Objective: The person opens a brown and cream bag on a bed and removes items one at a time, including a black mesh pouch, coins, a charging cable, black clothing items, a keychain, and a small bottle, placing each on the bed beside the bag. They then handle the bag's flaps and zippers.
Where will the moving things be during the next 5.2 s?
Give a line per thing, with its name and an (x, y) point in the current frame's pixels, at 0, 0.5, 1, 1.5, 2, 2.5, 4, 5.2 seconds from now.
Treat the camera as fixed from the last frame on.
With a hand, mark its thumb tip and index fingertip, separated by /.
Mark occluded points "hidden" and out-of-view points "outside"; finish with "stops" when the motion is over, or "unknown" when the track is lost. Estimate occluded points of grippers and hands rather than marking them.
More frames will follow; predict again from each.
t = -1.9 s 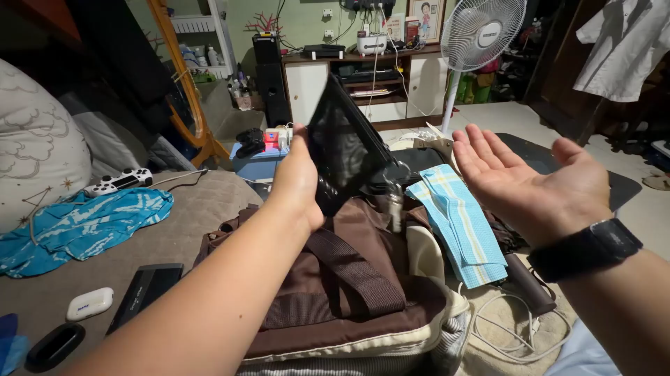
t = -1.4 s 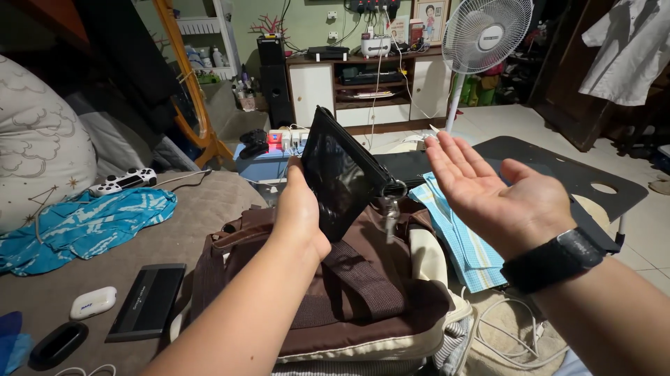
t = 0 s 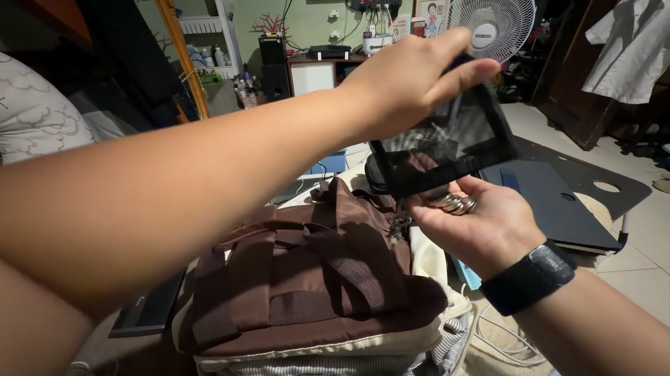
black mesh pouch with keys: (445, 134) (463, 137) (485, 124) (487, 143) (479, 142) (437, 90) (268, 199) (330, 255)
handful of coins: (452, 204) (444, 203) (444, 203) (440, 208) (440, 213) (459, 213) (448, 201) (453, 217)
left hand: (491, 71)/(460, 62) (524, 90)/(504, 55) (564, 73)/(536, 31) (575, 124)/(569, 76) (568, 119)/(553, 67) (414, 16)/(428, 1) (229, 203)/(269, 203) (314, 225)/(302, 214)
right hand: (456, 178)/(434, 171) (459, 185)/(431, 157) (457, 192)/(428, 183) (449, 193)/(414, 176) (446, 195)/(425, 174) (467, 196)/(440, 175) (458, 183)/(434, 160) (461, 199)/(435, 180)

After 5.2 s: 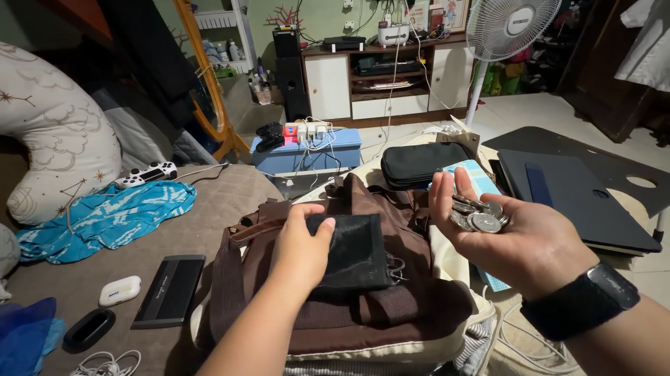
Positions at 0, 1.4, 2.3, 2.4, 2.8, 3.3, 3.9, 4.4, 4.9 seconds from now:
handful of coins: (477, 214) (462, 199) (185, 236) (141, 249) (111, 243) (77, 254) (99, 263) (114, 268) (129, 263)
left hand: (331, 220)/(318, 209) (388, 177)/(417, 152) (79, 250)/(118, 201) (26, 276)/(68, 224) outside/(34, 215) (78, 240)/(108, 212) (156, 255)/(155, 251) (76, 272)/(95, 235) (94, 265)/(114, 228)
right hand: (487, 195)/(458, 175) (478, 182)/(453, 155) (188, 207)/(154, 191) (152, 220)/(106, 208) (126, 215)/(75, 201) (38, 244)/(31, 242) (68, 264)/(69, 265) (136, 199)/(115, 192) (190, 199)/(163, 194)

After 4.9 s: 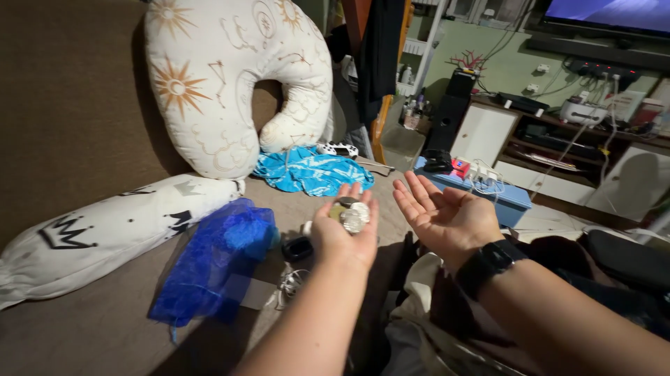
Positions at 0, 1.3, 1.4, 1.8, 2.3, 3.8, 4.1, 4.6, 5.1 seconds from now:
black mesh pouch with keys: (584, 314) (584, 314) (584, 314) (584, 314) (584, 314) (584, 314) (601, 332) (602, 317) outside
handful of coins: (351, 214) hidden hidden hidden (309, 221) stops
left hand: (331, 203)/(348, 182) (289, 194)/(294, 192) (309, 209)/(308, 205) (310, 206)/(308, 203) (284, 166)/(301, 154) outside outside/(654, 322) (616, 353)/(644, 324) outside
right hand: (444, 191)/(416, 176) (566, 223)/(531, 208) (564, 222)/(529, 209) (557, 221)/(525, 207) (591, 237)/(557, 217) outside outside outside outside

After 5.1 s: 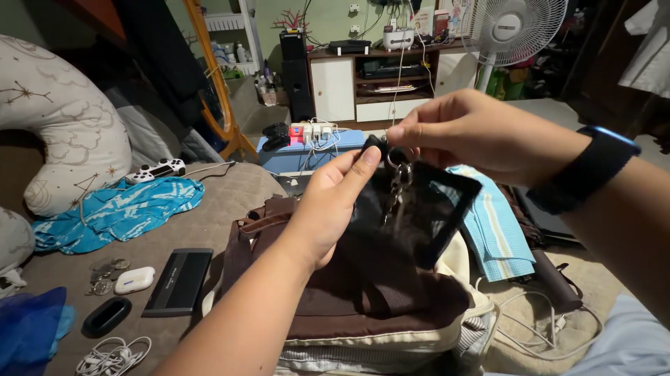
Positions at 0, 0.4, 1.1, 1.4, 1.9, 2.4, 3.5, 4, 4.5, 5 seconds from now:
black mesh pouch with keys: (410, 207) (406, 213) (414, 215) (412, 217) (406, 211) (377, 203) (422, 217) (417, 225) (457, 187) (462, 132)
left hand: (371, 152)/(392, 157) (369, 153)/(381, 161) (370, 175)/(384, 177) (364, 174)/(380, 170) (358, 163)/(373, 169) (331, 164)/(349, 169) (399, 189)/(397, 190) (391, 203)/(387, 200) (430, 172)/(418, 166) (441, 127)/(429, 124)
right hand: (394, 134)/(401, 158) (387, 143)/(389, 160) (391, 163)/(386, 140) (386, 157)/(376, 160) (408, 147)/(398, 154) (464, 137)/(450, 164) (444, 202)/(436, 209) (440, 205)/(427, 201) (491, 174)/(476, 178) (484, 121)/(481, 132)

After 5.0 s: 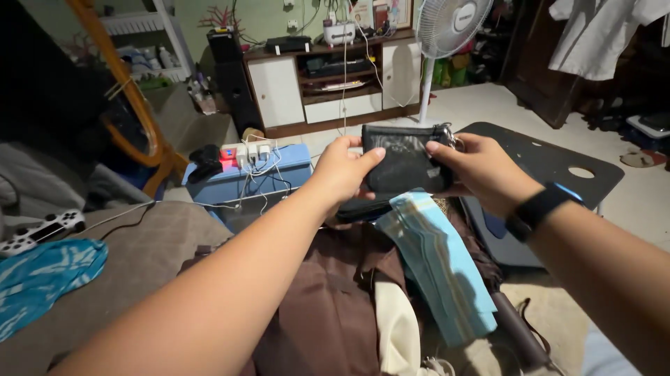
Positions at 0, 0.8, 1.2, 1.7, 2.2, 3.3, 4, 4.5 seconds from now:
black mesh pouch with keys: (406, 160) (384, 176) stops
brown and cream bag: (330, 313) (330, 313) (330, 313) (330, 313) (330, 313) (330, 313) (295, 315) (302, 297)
left hand: (382, 152)/(370, 145) (372, 178)/(346, 160) (355, 134)/(361, 144) (150, 236)/(202, 219) outside/(65, 354) outside (194, 280)/(204, 253) (203, 248)/(223, 194)
right hand: (430, 145)/(428, 154) (400, 177)/(413, 154) (451, 143)/(441, 143) (428, 210)/(403, 192) (401, 335)/(369, 289) outside outside outside

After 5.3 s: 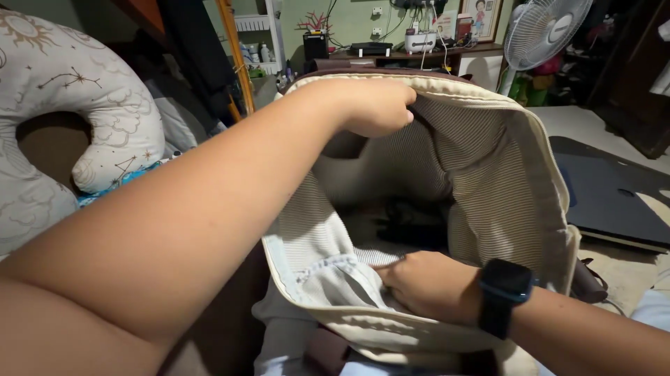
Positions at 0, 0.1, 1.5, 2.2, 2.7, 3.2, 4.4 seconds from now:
brown and cream bag: (414, 225) (420, 226) (401, 235) (400, 259) (411, 281) stops
black USB cable: (403, 214) (403, 214) hidden (490, 111) (516, 113) (472, 151) (451, 189)
left hand: (404, 121)/(402, 111) (406, 121)/(405, 110) (382, 131)/(394, 113) (374, 187)/(382, 185) (315, 53)/(345, 70) (471, 190)/(435, 189) (428, 75)/(410, 155)
right hand: (395, 289)/(379, 280) (402, 295)/(382, 279) (391, 206)/(397, 198) (564, 88)/(567, 115) (598, 87)/(557, 102) (544, 132)/(509, 167) (405, 214)/(408, 151)

